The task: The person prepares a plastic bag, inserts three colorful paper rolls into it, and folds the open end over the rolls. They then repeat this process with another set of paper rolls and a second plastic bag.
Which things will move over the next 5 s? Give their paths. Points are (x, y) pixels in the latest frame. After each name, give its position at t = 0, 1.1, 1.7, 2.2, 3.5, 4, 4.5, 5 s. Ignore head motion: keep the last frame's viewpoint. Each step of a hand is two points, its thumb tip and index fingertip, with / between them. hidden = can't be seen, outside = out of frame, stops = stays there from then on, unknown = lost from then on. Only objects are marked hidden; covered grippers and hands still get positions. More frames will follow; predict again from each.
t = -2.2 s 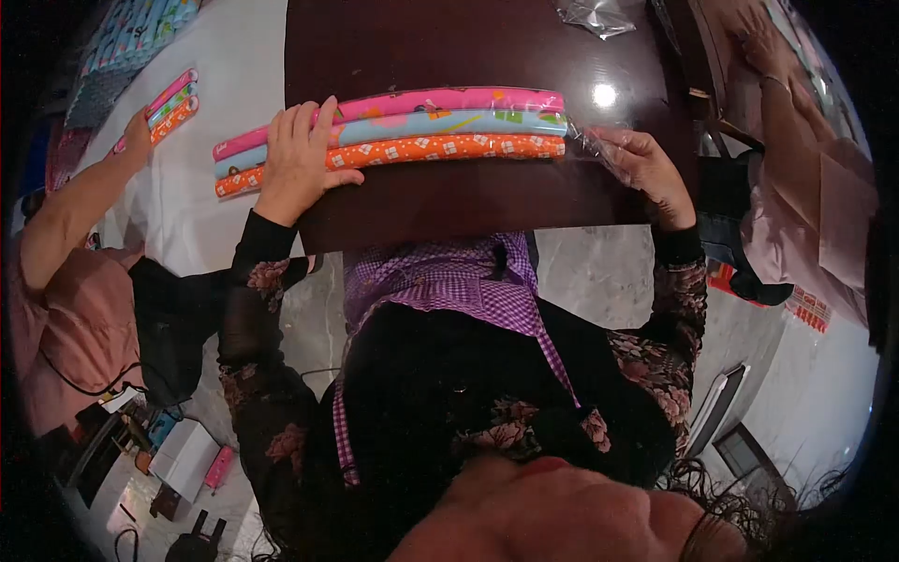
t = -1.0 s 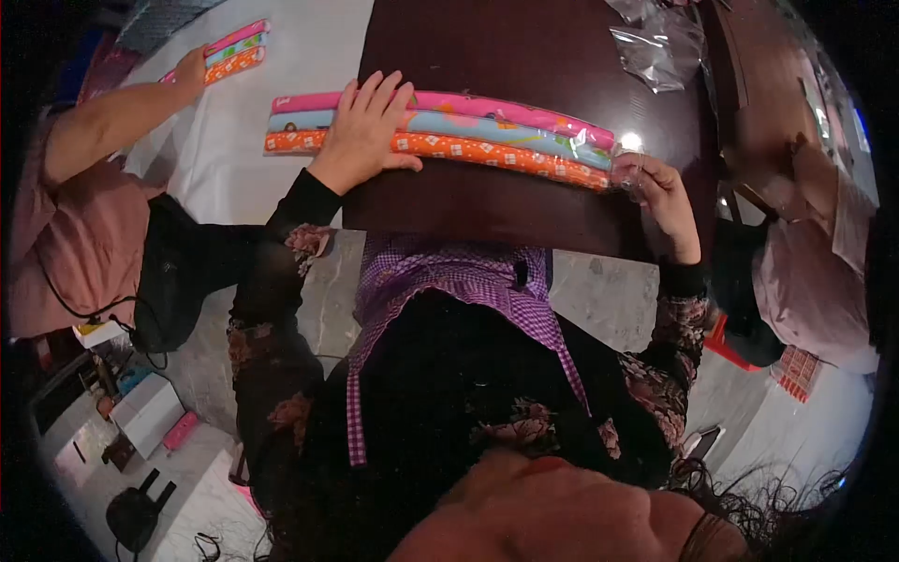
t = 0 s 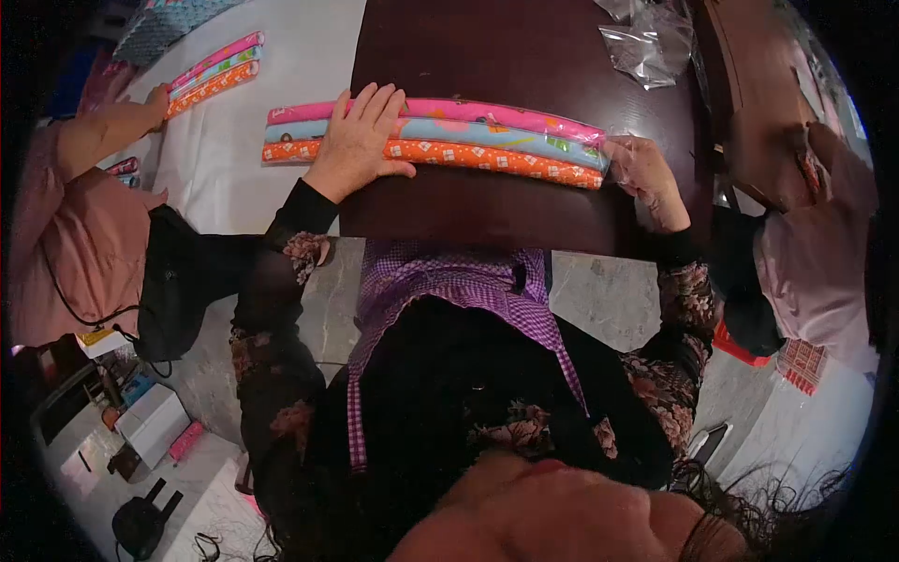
three colorful paper rolls in a clear plastic bag: (440, 132) (438, 133) (440, 135) (441, 133) (420, 132) (422, 131) (430, 132) (437, 134)
right hand: (603, 142)/(597, 148) (598, 139)/(605, 148) (600, 140)/(600, 152) (599, 162)/(595, 168) (589, 179)/(589, 188) (602, 176)/(602, 186) (630, 183)/(621, 181) (608, 185)/(599, 182)

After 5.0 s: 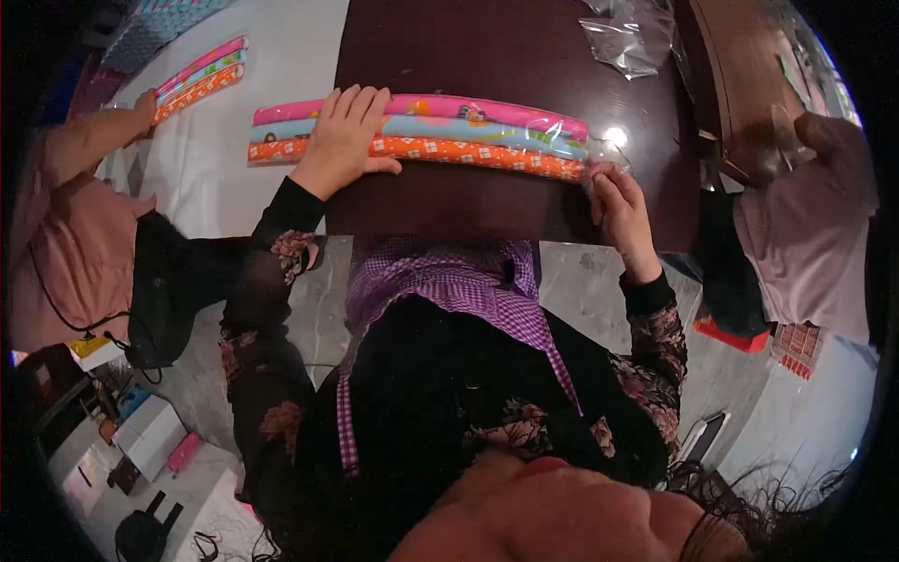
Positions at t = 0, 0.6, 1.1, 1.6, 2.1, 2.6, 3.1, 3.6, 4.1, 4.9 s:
three colorful paper rolls in a clear plastic bag: (421, 128) (404, 121) (384, 124) (377, 119) (390, 129) (387, 123) (372, 134) (373, 132) (369, 148) (370, 168)
left hand: (393, 164)/(385, 89) (395, 168)/(372, 97) (399, 168)/(368, 95) (417, 166)/(395, 97) (419, 166)/(404, 92) (418, 170)/(401, 95) (236, 170)/(249, 154) (230, 157)/(279, 124) (214, 158)/(233, 132) (285, 152)/(264, 132)
right hand: (597, 176)/(587, 173) (600, 161)/(601, 135) (574, 154)/(563, 127) (611, 153)/(590, 150) (600, 186)/(624, 125) (563, 183)/(565, 107) (556, 203)/(554, 164) (580, 225)/(579, 205) (575, 214)/(575, 197) (542, 214)/(547, 190)

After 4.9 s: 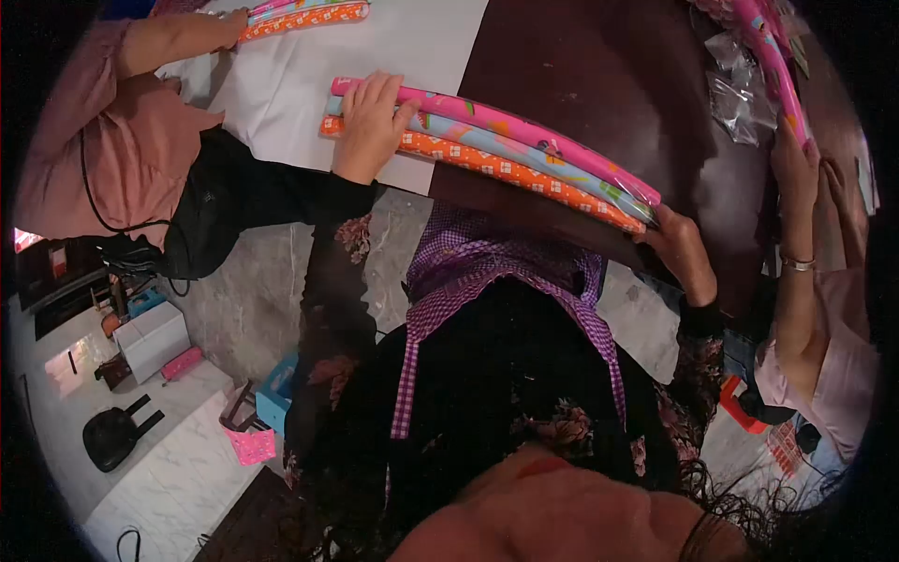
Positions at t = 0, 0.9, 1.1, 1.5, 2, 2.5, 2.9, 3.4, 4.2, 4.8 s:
three colorful paper rolls in a clear plastic bag: (497, 143) (512, 151) (522, 151) (531, 151) (533, 153) (509, 151) (507, 151) (494, 143) (491, 143) (515, 151)
left hand: (412, 100)/(394, 75) (521, 197)/(537, 125) (521, 197)/(537, 125) (522, 196)/(540, 125) (523, 195)/(540, 125) (522, 198)/(536, 122) (521, 199)/(535, 123) (522, 200)/(532, 125) (519, 198)/(534, 125) (518, 194)/(538, 125)
right hand: (637, 236)/(647, 216) (647, 240)/(660, 207) (708, 220)/(709, 211) (741, 258)/(726, 252) (678, 219)/(681, 211) (653, 193)/(652, 197) (652, 190)/(651, 201) (652, 182)/(654, 202) (669, 190)/(667, 200) (651, 222)/(651, 222)

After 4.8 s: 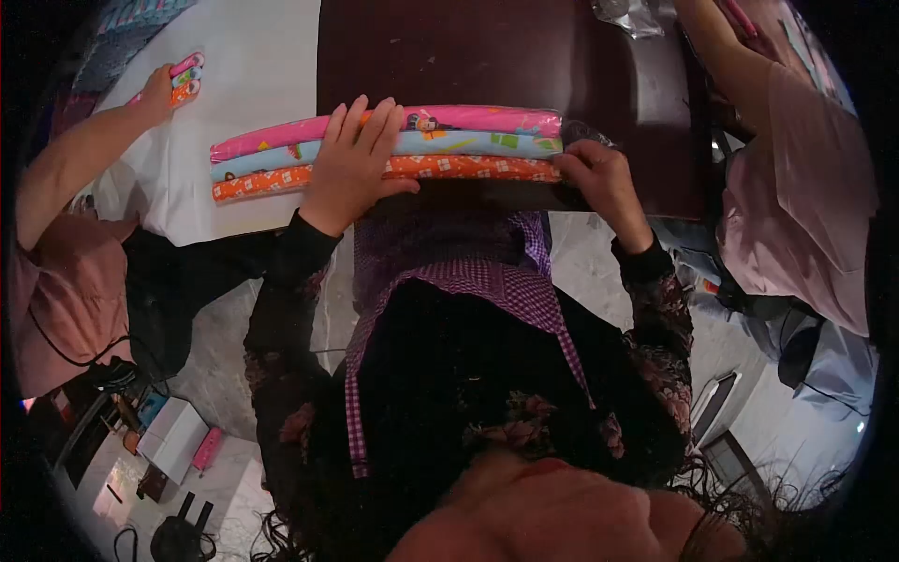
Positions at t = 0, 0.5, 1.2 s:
three colorful paper rolls in a clear plastic bag: (388, 145) (386, 144) (366, 137)
right hand: (560, 158)/(562, 157) (567, 178)/(567, 104) (567, 158)/(565, 137)

